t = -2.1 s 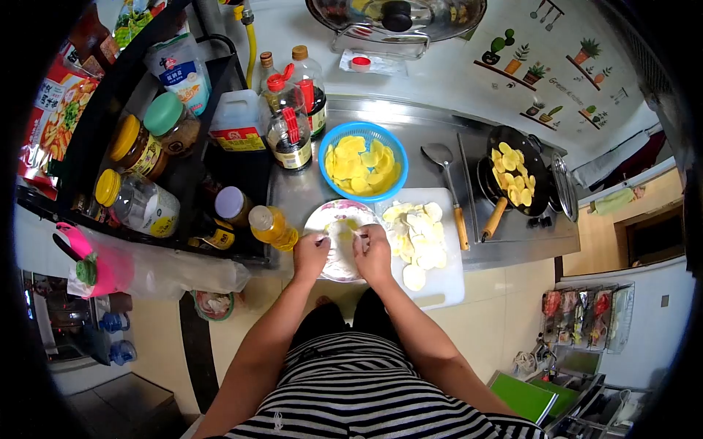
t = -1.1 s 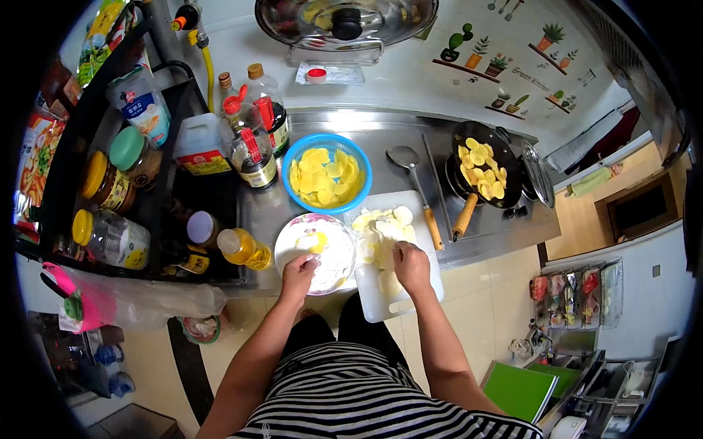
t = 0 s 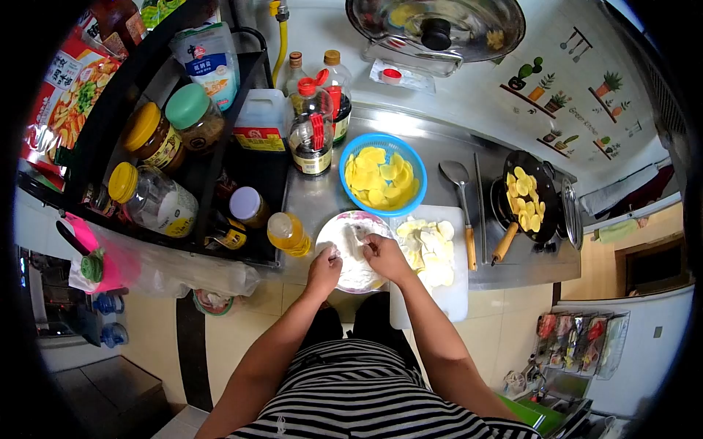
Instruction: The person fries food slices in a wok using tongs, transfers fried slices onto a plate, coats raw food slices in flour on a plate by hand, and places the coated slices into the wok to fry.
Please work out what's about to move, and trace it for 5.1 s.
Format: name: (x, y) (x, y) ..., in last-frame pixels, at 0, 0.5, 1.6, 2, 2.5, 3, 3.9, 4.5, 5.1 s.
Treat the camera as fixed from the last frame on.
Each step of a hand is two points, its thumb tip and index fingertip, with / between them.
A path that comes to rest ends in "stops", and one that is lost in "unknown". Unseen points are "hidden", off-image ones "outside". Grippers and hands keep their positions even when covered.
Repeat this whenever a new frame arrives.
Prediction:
floured potato slice: (358, 240) (361, 251) (331, 241) (331, 245) (347, 243) (345, 243) (332, 250) (353, 247) (337, 249)
floured potato slice: hidden hidden hidden (366, 249) (368, 238) (360, 248) (375, 256) (362, 248) (387, 243)
left hand: (338, 260)/(336, 251) (354, 267)/(355, 253) (332, 247)/(329, 243) (334, 250)/(330, 246) (344, 245)/(345, 243) (340, 243)/(344, 241) (337, 246)/(336, 243) (346, 245)/(348, 243) (349, 254)/(346, 248)
right hand: (367, 250)/(364, 243) (373, 251)/(371, 243) (360, 256)/(361, 249) (374, 252)/(372, 244) (366, 242)/(371, 235) (357, 252)/(358, 247) (378, 265)/(379, 256) (363, 249)/(366, 242) (389, 247)/(386, 236)

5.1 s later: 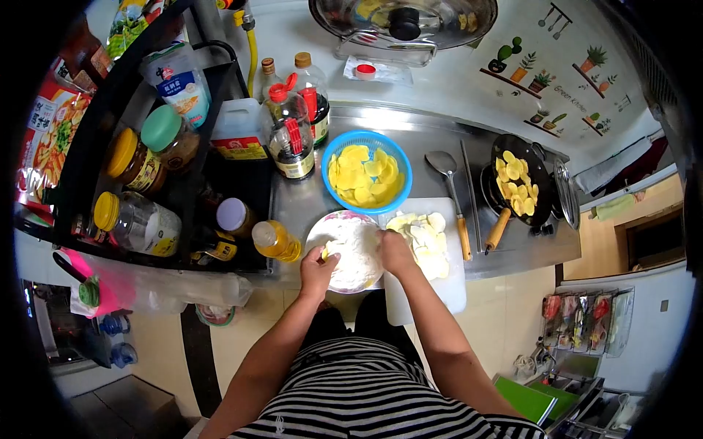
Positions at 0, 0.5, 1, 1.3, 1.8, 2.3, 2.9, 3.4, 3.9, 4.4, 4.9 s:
floured potato slice: (326, 251) (319, 249) (322, 249) (321, 251) (329, 251) (328, 242) (324, 255) (388, 266) hidden hidden hidden
floured potato slice: (377, 240) (367, 244) (368, 263) (365, 271) (361, 255) (359, 238) (361, 256) (414, 260) (436, 253) hidden hidden
left hand: (339, 256)/(335, 249) (328, 254)/(324, 247) (330, 254)/(328, 248) (330, 256)/(327, 251) (336, 256)/(332, 249) (336, 248)/(331, 243) (331, 260)/(325, 254) (387, 267)/(386, 259) (413, 256)/(416, 250) (412, 270)/(415, 258) (432, 297)/(430, 290)
right hand: (379, 245)/(376, 233) (374, 248)/(373, 240) (371, 271)/(369, 265) (374, 287)/(366, 279) (365, 257)/(367, 249) (359, 245)/(362, 236) (358, 267)/(364, 258) (415, 266)/(417, 257) (442, 266)/(439, 253) (451, 286)/(431, 276) (464, 271)/(468, 267)

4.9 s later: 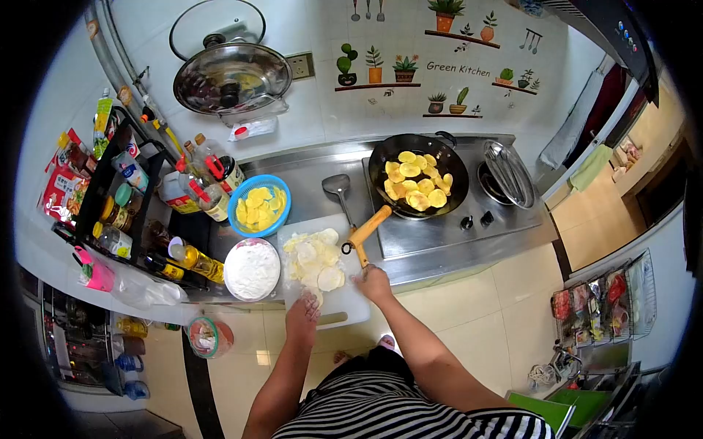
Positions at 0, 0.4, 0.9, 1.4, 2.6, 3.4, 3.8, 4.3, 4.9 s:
metal tongs: (505, 173) (505, 173) (505, 173) (505, 173) (503, 171) (432, 172) (461, 166) (436, 165) (414, 187)
left hand: (303, 299)/(309, 294) (291, 302)/(296, 299) (302, 296)/(312, 292) (287, 278)/(294, 271) (335, 309)/(334, 300) (316, 329)/(316, 321) (324, 329)/(323, 322) (319, 342)/(317, 335) (319, 347)/(319, 341)
right hand: (359, 277)/(367, 274) (363, 278)/(369, 276) (349, 284)/(347, 278) (444, 258)/(443, 260) (524, 186)/(524, 174) (465, 187)/(463, 172) (482, 173)/(491, 179) (455, 169)/(459, 176) (443, 192)/(447, 196)

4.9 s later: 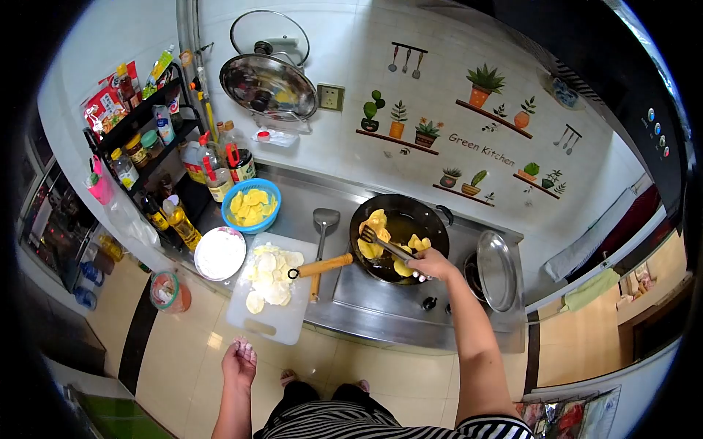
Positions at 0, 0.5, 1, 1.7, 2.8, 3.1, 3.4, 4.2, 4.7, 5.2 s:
metal tongs: (390, 248) (394, 255) (454, 260) (452, 266) (456, 265) (458, 264) (458, 265) (462, 262) (509, 275) (515, 282)
bunch of fried potato slices: (375, 226) (378, 228) (442, 242) (436, 244) (439, 243) (444, 244) (445, 245) (448, 242) (502, 256) (492, 263)
left hand: (235, 342)/(238, 337) (237, 337)/(239, 332) (247, 330)/(250, 324) (248, 334)/(253, 328) (256, 332)/(261, 328) (261, 330)/(266, 325) (267, 329)/(272, 325) (285, 335)/(289, 330) (297, 335)/(301, 329) (306, 338)/(310, 332)
right hand: (409, 263)/(414, 269) (404, 273)/(412, 279) (456, 283)/(464, 278) (455, 287)/(467, 278) (460, 290)/(471, 281) (463, 289)/(474, 280) (464, 289)/(475, 279) (470, 285)/(477, 275) (509, 297)/(518, 292) (514, 303)/(521, 302)

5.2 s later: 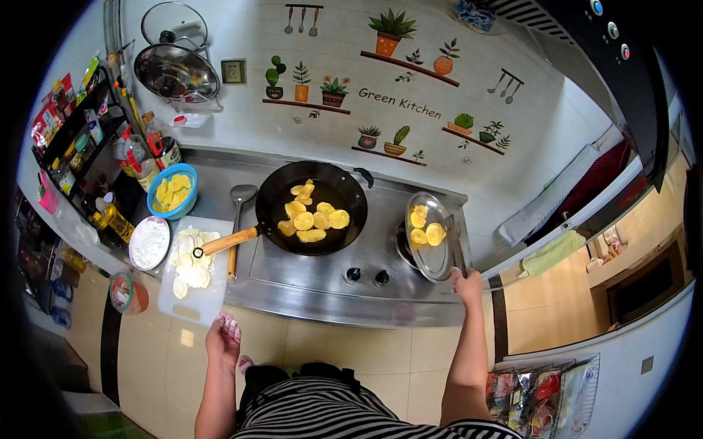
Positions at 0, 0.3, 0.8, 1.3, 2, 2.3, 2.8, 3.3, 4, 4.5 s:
metal tongs: (456, 247) (431, 239) (354, 213) (326, 224) (295, 213) (294, 220) (305, 245) (303, 245) (378, 251) (448, 254)
bunch of fried potato slices: hidden hidden (307, 220) (307, 220) (290, 215) (288, 219) (294, 224) (288, 220) (359, 220) (433, 236)
left hand: (219, 318)/(223, 312) (213, 320)/(216, 314) (189, 322)/(192, 315) (174, 319)/(177, 313) (166, 321)/(168, 314) (167, 320)/(170, 315) (175, 315)/(179, 309) (178, 316)/(183, 310) (208, 311)/(211, 304) (219, 315)/(223, 309)
right hand: (456, 270)/(465, 270) (436, 260)/(436, 266) (369, 227)/(381, 238) (344, 234)/(349, 243) (309, 225)/(313, 230) (311, 238)/(319, 240) (323, 271)/(333, 261) (319, 271)/(327, 258) (389, 284)/(399, 272) (447, 277)/(461, 275)

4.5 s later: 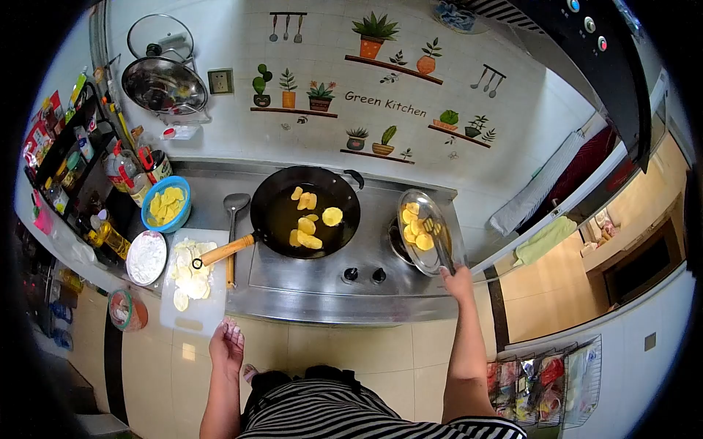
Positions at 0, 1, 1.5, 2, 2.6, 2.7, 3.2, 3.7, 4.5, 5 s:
metal tongs: (442, 248) (326, 233) (319, 222) (312, 206) (304, 199) (302, 203) (289, 244) (299, 241) (429, 254) (419, 242)
small bunch of fried potato slices: (304, 199) (304, 199) (304, 199) (305, 192) (300, 182) (297, 186) (276, 220) (286, 217) (426, 232) (421, 229)
left hand: (222, 324)/(226, 318) (186, 327)/(192, 321) (177, 330)/(180, 324) (174, 332)/(177, 326) (173, 336)/(175, 330) (175, 336)/(177, 330) (179, 332)/(183, 326) (183, 334)/(186, 328) (202, 326)/(206, 321) (199, 328)/(203, 323)
right hand: (442, 270)/(456, 267) (345, 242)/(349, 248) (330, 229)/(332, 238) (318, 208)/(320, 217) (312, 211)/(315, 218) (313, 219)/(315, 228) (303, 270)/(307, 263) (315, 273)/(320, 262) (431, 279)/(434, 282) (425, 271)/(425, 278)

